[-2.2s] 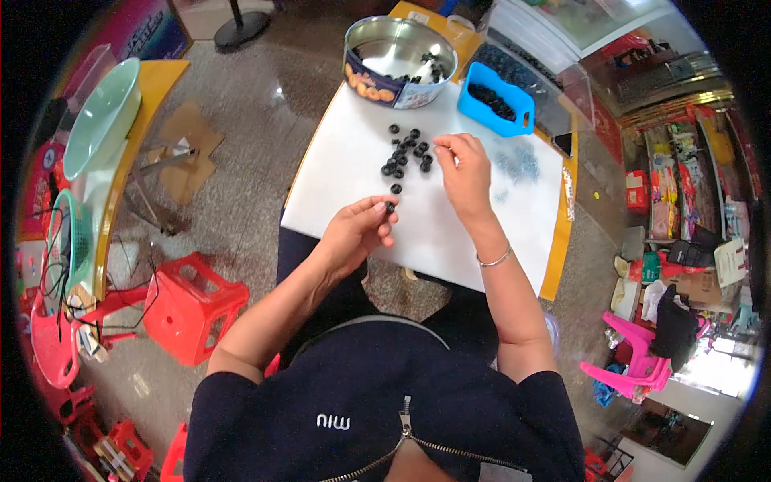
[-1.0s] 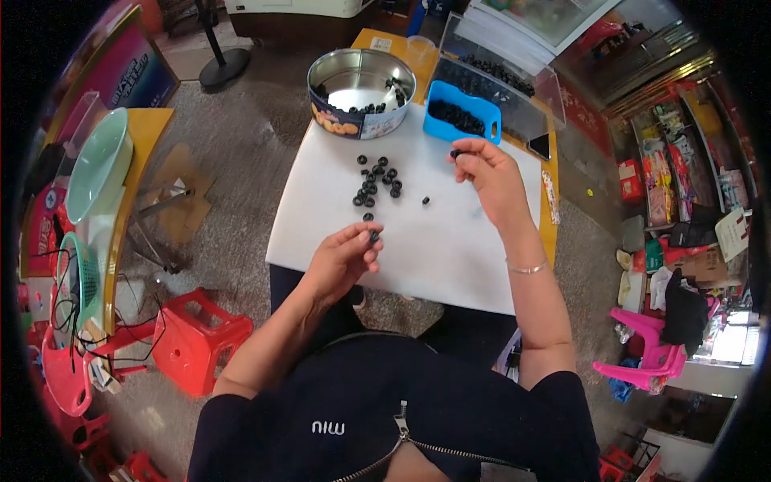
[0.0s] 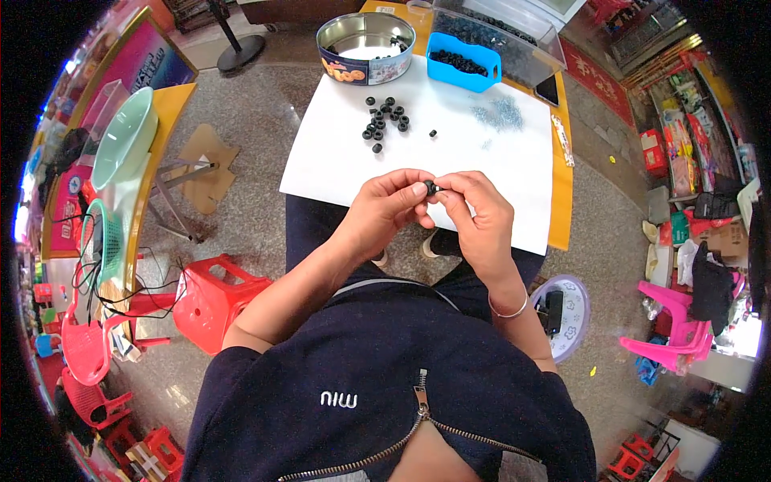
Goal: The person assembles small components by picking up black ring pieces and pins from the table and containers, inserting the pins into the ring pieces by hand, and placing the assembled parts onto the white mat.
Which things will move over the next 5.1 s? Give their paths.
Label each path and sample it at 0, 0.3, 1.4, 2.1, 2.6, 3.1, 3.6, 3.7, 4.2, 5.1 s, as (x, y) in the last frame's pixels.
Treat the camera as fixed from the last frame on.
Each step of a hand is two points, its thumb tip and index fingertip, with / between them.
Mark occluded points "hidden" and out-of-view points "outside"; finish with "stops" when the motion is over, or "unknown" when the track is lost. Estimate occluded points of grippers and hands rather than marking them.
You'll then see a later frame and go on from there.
black ring piece: (429, 188) (424, 196) hidden (432, 200) (530, 22) hidden hidden hidden hidden hidden
black ring piece: (370, 100) (370, 100) (370, 100) (370, 100) (370, 100) (370, 100) (370, 100) (370, 100) (384, 122) (412, 171)
black pin: (432, 133) (432, 133) (432, 133) (432, 133) (432, 133) (432, 133) (444, 152) (443, 157) (447, 159) (451, 159)
left hand: (421, 185)/(434, 180) (419, 196)/(428, 190) (420, 218)/(430, 229) (418, 189)/(439, 207) (389, 163)/(410, 176) (358, 128)/(367, 130) (368, 145)/(374, 147) (363, 142)/(370, 144) (364, 100)/(363, 100) (407, 165)/(412, 164)
right hand: (445, 193)/(442, 182) (438, 206)/(435, 193) (424, 226)/(411, 213) (439, 206)/(442, 189) (528, 26)/(530, 18) (452, 134)/(451, 124) (441, 160)/(444, 151) (442, 165)/(444, 154) (450, 165)/(452, 157) (492, 157)/(494, 155)

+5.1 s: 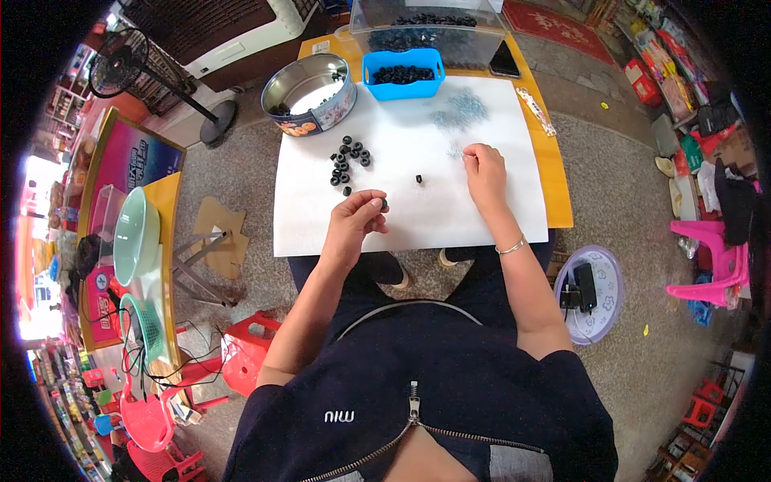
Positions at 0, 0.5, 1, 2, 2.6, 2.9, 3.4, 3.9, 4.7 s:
black ring piece: (383, 204) (405, 207) (403, 205) (399, 186) (391, 178) stops
small metal springs: hidden (488, 167) (498, 174) (472, 168) stops
left hand: (378, 199)/(384, 195) (399, 204)/(408, 200) (399, 203)/(407, 199) (397, 188)/(397, 180) (453, 171)/(453, 163) (460, 165)/(465, 166) (459, 168)/(463, 169) (463, 173)/(466, 166) (467, 177)/(467, 166)
right hand: (466, 158)/(466, 155) (489, 171)/(489, 162) (500, 180)/(501, 169) (473, 172)/(473, 164) (474, 173)/(475, 165) (476, 170)/(476, 165) (469, 173)/(471, 174) (473, 172)/(473, 172) (476, 173)/(475, 174)

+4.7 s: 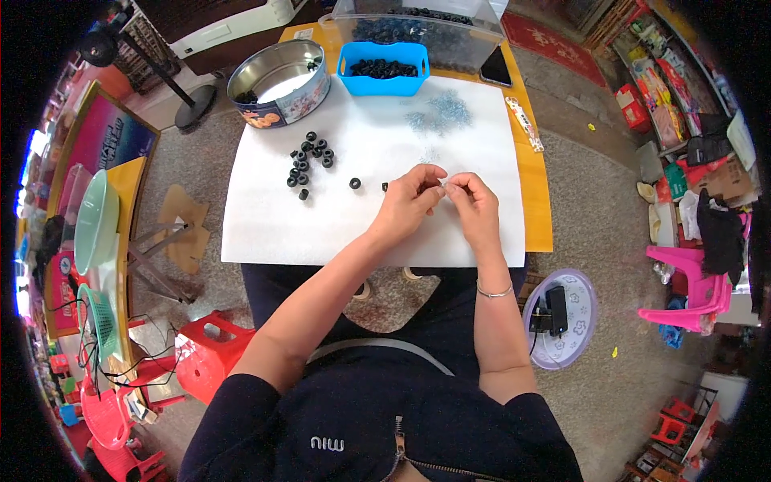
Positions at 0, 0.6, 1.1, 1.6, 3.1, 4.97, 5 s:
black ring piece: (354, 183) (354, 183) (354, 183) (354, 183) (351, 188) (368, 232) (364, 230)
left hand: (441, 190)/(442, 177) (435, 191)/(433, 173) (436, 186)/(436, 174) (436, 186)/(437, 177) (352, 187)/(356, 180) (358, 231)/(373, 218) (356, 230)/(371, 218)
right hand: (451, 185)/(450, 187) (445, 196)/(443, 190) (449, 191)/(449, 182) (450, 191)/(451, 187) (455, 188)/(456, 180) (403, 156)/(406, 150) (402, 153)/(406, 148)

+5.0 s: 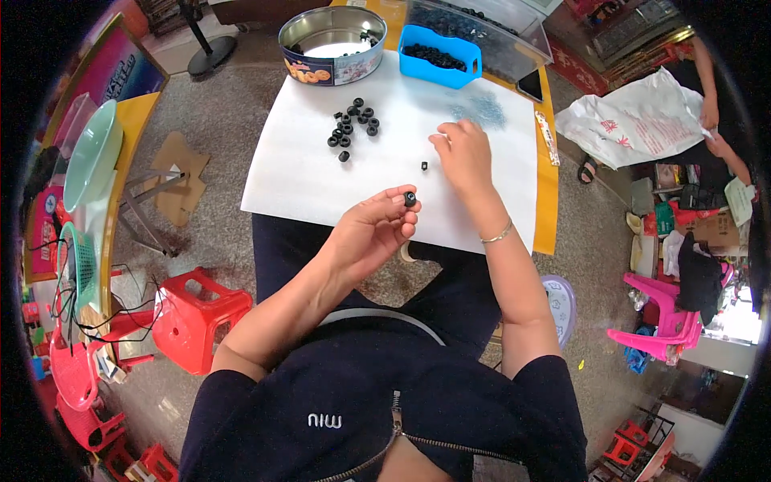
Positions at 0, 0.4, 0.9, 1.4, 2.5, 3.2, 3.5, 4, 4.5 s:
black ring piece: (410, 199) (397, 207) (402, 206) (401, 213) hidden hidden hidden hidden hidden
black pin: (424, 165) (420, 178) (413, 201) (404, 219) hidden hidden hidden hidden hidden
left hand: (398, 198)/(409, 190) (387, 204)/(399, 198) (391, 206)/(407, 196) (396, 216)/(407, 204) (406, 227)/(415, 218) (405, 224)/(422, 224) (404, 232)/(421, 232) (407, 238)/(421, 245) (413, 247)/(427, 256)
right hand: (441, 137)/(444, 133) (425, 166)/(426, 162) (423, 204)/(420, 195) (419, 225)/(415, 209) (417, 232)/(414, 217) (416, 239)/(410, 221) (414, 244)/(408, 229) (421, 234)/(412, 221) (423, 246)/(410, 232)

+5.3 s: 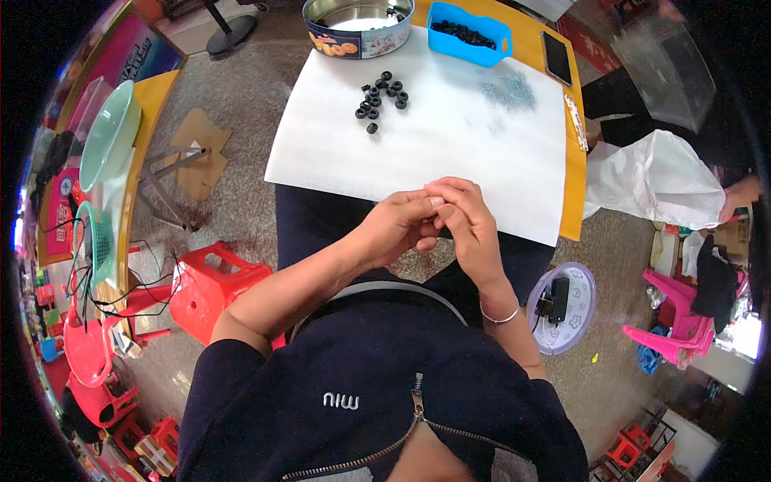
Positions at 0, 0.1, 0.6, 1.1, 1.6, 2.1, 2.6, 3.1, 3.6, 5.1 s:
black ring piece: hidden hidden (445, 202) (450, 203) hidden hidden hidden hidden (443, 182) (443, 163)
black pin: hidden hidden (452, 204) (457, 204) hidden hidden hidden hidden hidden (460, 162)
left hand: (437, 197)/(449, 211) (438, 196)/(450, 211) (440, 202)/(455, 197) (448, 204)/(456, 197) (453, 210)/(455, 231) (458, 205)/(468, 221) (476, 213)/(475, 235) (463, 176)/(469, 193) (436, 164)/(455, 176) (434, 161)/(449, 158)
right hand: (451, 203)/(437, 193) (450, 208)/(438, 191) (461, 208)/(454, 191) (466, 207)/(464, 196) (453, 226)/(452, 214) (461, 217)/(460, 207) (481, 186)/(458, 199) (469, 178)/(460, 169) (456, 184)/(452, 169) (466, 169)/(463, 155)

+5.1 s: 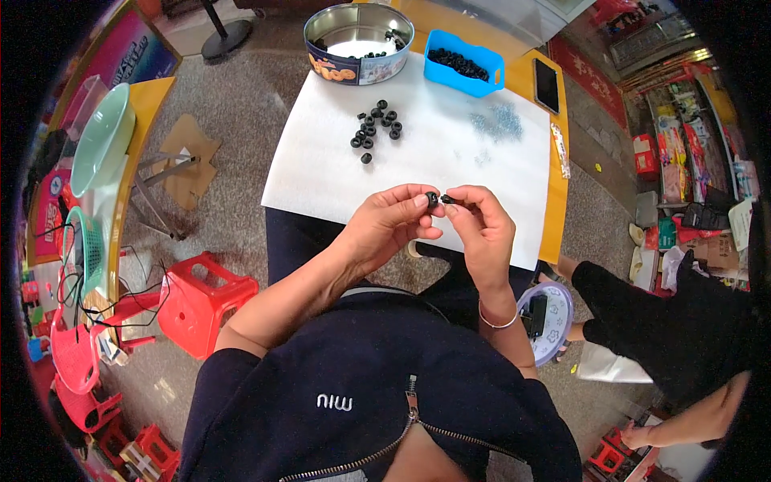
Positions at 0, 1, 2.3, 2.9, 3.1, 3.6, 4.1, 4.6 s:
black ring piece: (431, 199) (430, 206) (428, 213) (438, 172) (442, 159) (450, 126) (519, 11) (462, 32)
black pin: (448, 199) (436, 209) hidden hidden hidden (452, 126) (523, 13) (464, 33)
left hand: (424, 197)/(438, 194) (428, 208)/(435, 199) (429, 203)/(440, 221) (439, 189)/(452, 202) (441, 160)/(452, 176) (426, 101)/(457, 121) (370, 100)/(383, 104) (369, 121)/(367, 107)
right hand: (453, 206)/(451, 193) (444, 214)/(445, 206) (440, 221)/(446, 206) (452, 204)/(446, 181) (449, 187)/(456, 158) (450, 128)/(451, 113) (516, 11)/(516, 5) (520, 39)/(518, 33)

